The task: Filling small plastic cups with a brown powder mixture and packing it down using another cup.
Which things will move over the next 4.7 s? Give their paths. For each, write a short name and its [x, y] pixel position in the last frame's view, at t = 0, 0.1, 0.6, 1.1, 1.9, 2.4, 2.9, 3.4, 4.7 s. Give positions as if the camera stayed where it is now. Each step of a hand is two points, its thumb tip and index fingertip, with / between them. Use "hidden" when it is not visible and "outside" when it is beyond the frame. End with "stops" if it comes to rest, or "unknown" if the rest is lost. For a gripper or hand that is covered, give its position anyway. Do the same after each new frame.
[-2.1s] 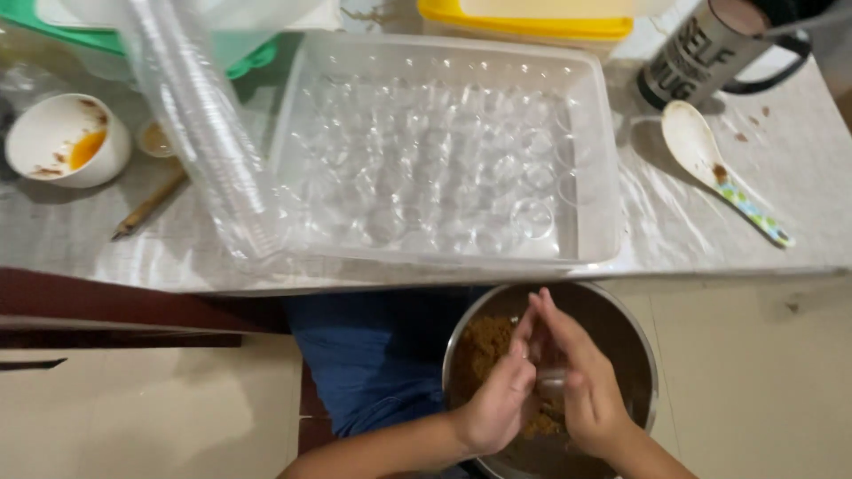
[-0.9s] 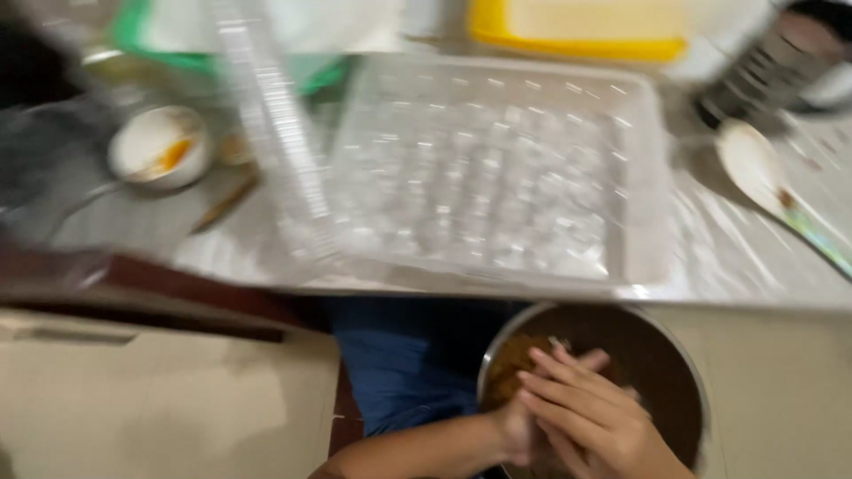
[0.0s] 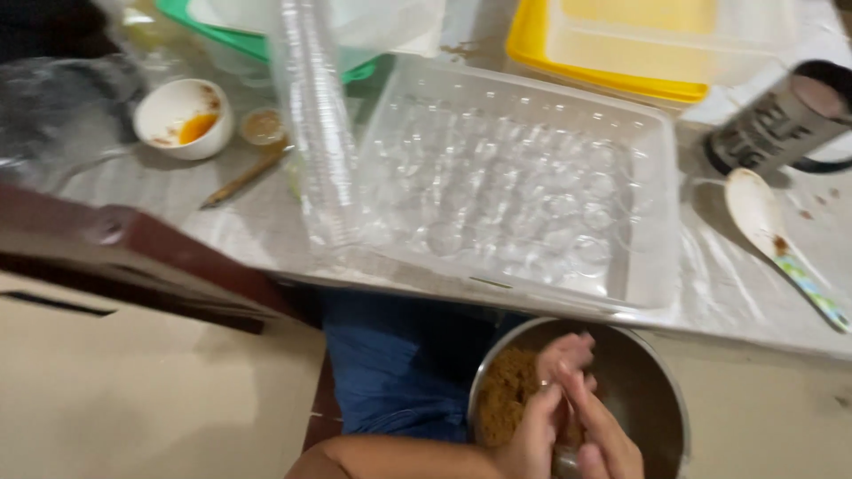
small clear plastic cup: hidden hidden [601, 417] [580, 398] [609, 359] [623, 276] [608, 280] stops
small clear plastic cup: hidden hidden hidden [628, 225] [628, 225] [628, 225] [628, 225] [628, 225] [516, 346]
small powder-coated tamping cup: [566, 460] [576, 454] [626, 423] [680, 424] [697, 379] [653, 388] [621, 395] [590, 408] [590, 408]
small gold metal spoon: hidden hidden hidden hidden [588, 409] [588, 409] [588, 409] [588, 409] [551, 418]
left hand: [554, 384]/[579, 339] [567, 407]/[573, 341] [625, 436]/[598, 343] [567, 408]/[572, 368] [578, 400]/[561, 334] [580, 405]/[570, 338] [557, 378]/[553, 331] [547, 373]/[547, 333] [499, 363]/[509, 330]
right hand: [584, 449]/[570, 382] [613, 438]/[586, 374] [605, 398]/[637, 349] [703, 409]/[712, 357] [635, 354]/[641, 338] [637, 262]/[652, 253] [601, 368]/[605, 351] [644, 245]/[639, 224] [579, 441]/[572, 418]

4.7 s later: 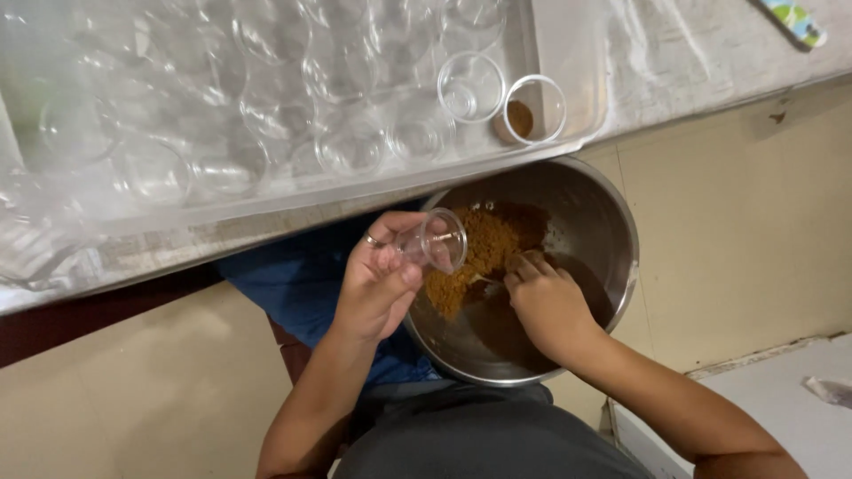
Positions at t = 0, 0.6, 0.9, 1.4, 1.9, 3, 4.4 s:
small clear plastic cup: [433, 241] [434, 237] [437, 236] [450, 232] [474, 237] [495, 249] [505, 268]
small gold metal spoon: [495, 281] [494, 269] [551, 245] [514, 245] [607, 227] [570, 252] [570, 252]
left hand: [416, 271]/[420, 222] [419, 265]/[421, 217] [421, 265]/[424, 214] [438, 261]/[434, 205] [473, 271]/[460, 232] [492, 273]/[487, 226] [517, 310]/[509, 247]
right hand: [526, 296]/[516, 276] [534, 285]/[526, 274] [569, 244]/[577, 250] [531, 253]/[526, 239] [631, 246]/[626, 227] [522, 312]/[526, 273] [531, 277]/[550, 253]

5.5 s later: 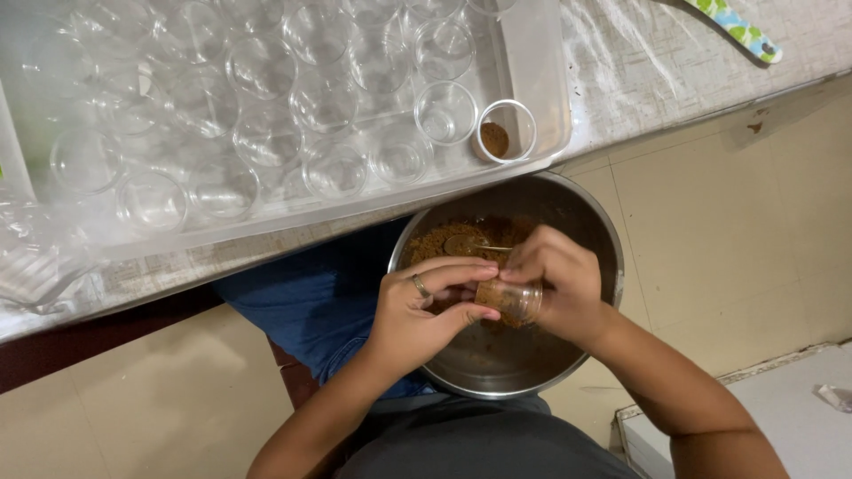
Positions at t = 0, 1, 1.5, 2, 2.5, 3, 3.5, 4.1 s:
small clear plastic cup: [501, 298] [485, 309] [483, 313] [472, 328] [485, 307] [453, 301] [449, 136] [479, 90]
small powder-coated tamping cup: [520, 302] [501, 309] [498, 313] [490, 331] [515, 317] [484, 311] [455, 304] [455, 304]
small gold metal spoon: [487, 247] [487, 247] [487, 247] [487, 247] [487, 247] [487, 247] [485, 278] [501, 279]
left hand: [489, 311]/[490, 273] [431, 306]/[492, 200] [446, 326]/[459, 224] [417, 313]/[443, 224] [487, 341]/[485, 257] [469, 325]/[462, 267] [493, 182]/[487, 63] [489, 120]/[485, 104]
right hand: [491, 288]/[514, 277] [462, 304]/[471, 284] [463, 319]/[482, 295] [466, 312]/[487, 298] [490, 300]/[511, 281] [508, 328]/[507, 280] [506, 311]/[511, 298] [508, 310]/[498, 271]

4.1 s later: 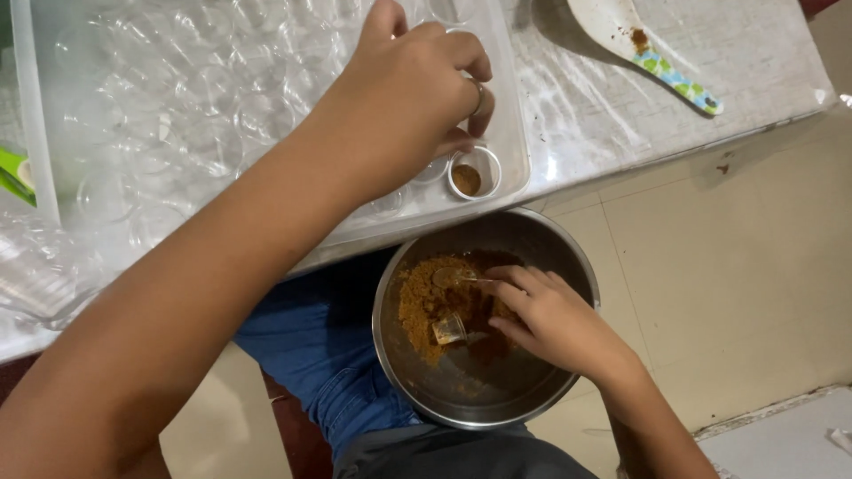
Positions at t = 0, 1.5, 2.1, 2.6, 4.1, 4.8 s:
small clear plastic cup: [462, 122] [477, 103] stops
small gold metal spoon: [473, 279] [489, 275] [503, 301] [490, 305] [512, 307] [523, 296]
left hand: [469, 147]/[465, 133] [397, 306]/[389, 289] [396, 298]/[394, 283] [387, 298]/[382, 280] [437, 48]/[448, 40] [442, 60]/[449, 58]
right hand: [494, 325]/[484, 288] [546, 292]/[513, 261] [545, 323]/[540, 321] [548, 319]/[499, 313] [541, 317]/[500, 298] [558, 308]/[513, 282]

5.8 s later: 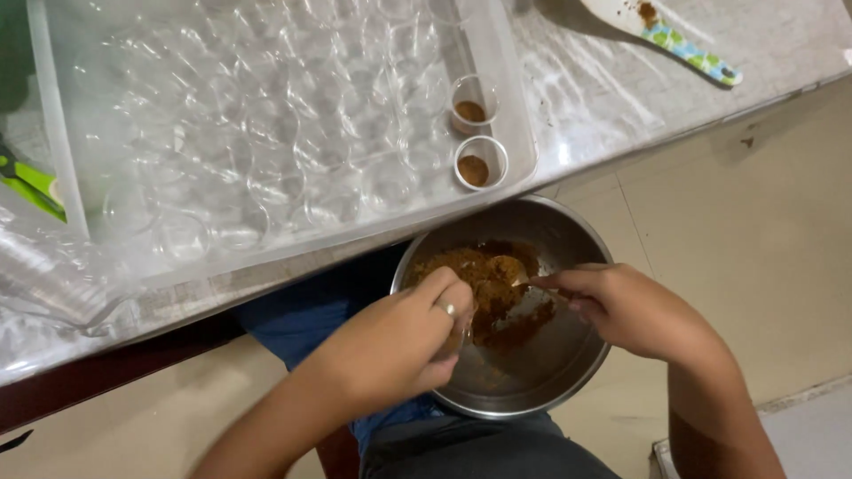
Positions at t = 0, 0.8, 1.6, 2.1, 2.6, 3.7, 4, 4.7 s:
small clear plastic cup: [459, 319] [460, 290] [416, 302] [423, 291] [466, 300] [455, 347] [462, 349] [462, 323]
small powder-coated tamping cup: hidden hidden hidden hidden [486, 292] [477, 345] [482, 347] [479, 321]
small gold metal spoon: [519, 281] [461, 261] [441, 264] [453, 295] stops
left hand: [449, 365]/[454, 328] [479, 310]/[465, 220] [430, 328]/[379, 268] [438, 318]/[401, 260] [472, 327]/[448, 261] [395, 306]/[431, 250] [403, 297]/[442, 251] [402, 257]/[454, 231]
right hand: [579, 310]/[536, 278] [557, 301]/[512, 276] [497, 304]/[482, 282] [457, 336]/[452, 320] [503, 328]/[499, 306] [500, 329]/[480, 249] [502, 322]/[478, 248] [490, 278]/[472, 240]

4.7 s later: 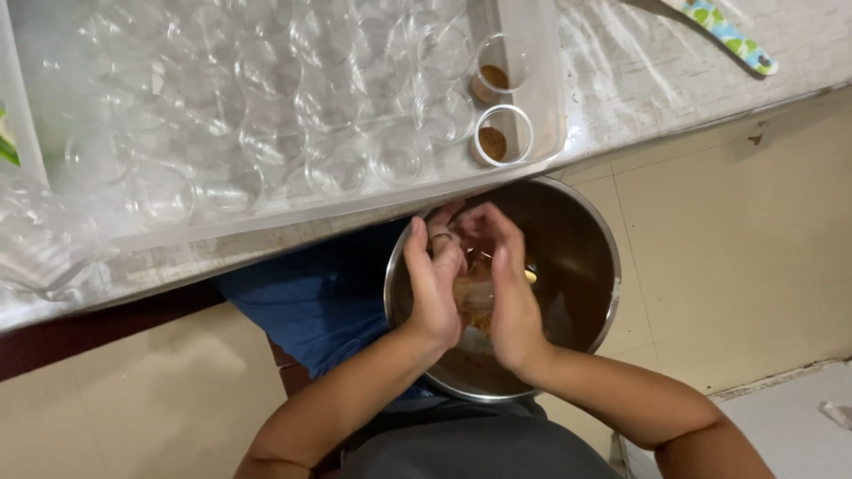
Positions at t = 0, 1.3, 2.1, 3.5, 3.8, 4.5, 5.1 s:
small clear plastic cup: [471, 294] [497, 283] [479, 277] [467, 8] [467, 3] hidden hidden
small powder-coated tamping cup: [486, 294] [508, 280] [491, 236] stops
small gold metal spoon: [487, 257] [487, 257] [487, 257] [487, 257] [487, 257] [478, 235] [478, 234]
left hand: [412, 222]/[466, 199] [462, 231]/[519, 256] [470, 302]/[472, 239] [459, 293]/[445, 222] [453, 286]/[457, 249] [388, 247]/[393, 230] [400, 255]/[398, 222]
right hand: [507, 249]/[487, 209] [513, 255]/[546, 181] [497, 318]/[496, 287] [491, 23]/[491, 12] [587, 2]/outside [528, 274]/[517, 255] [507, 268]/[513, 257]

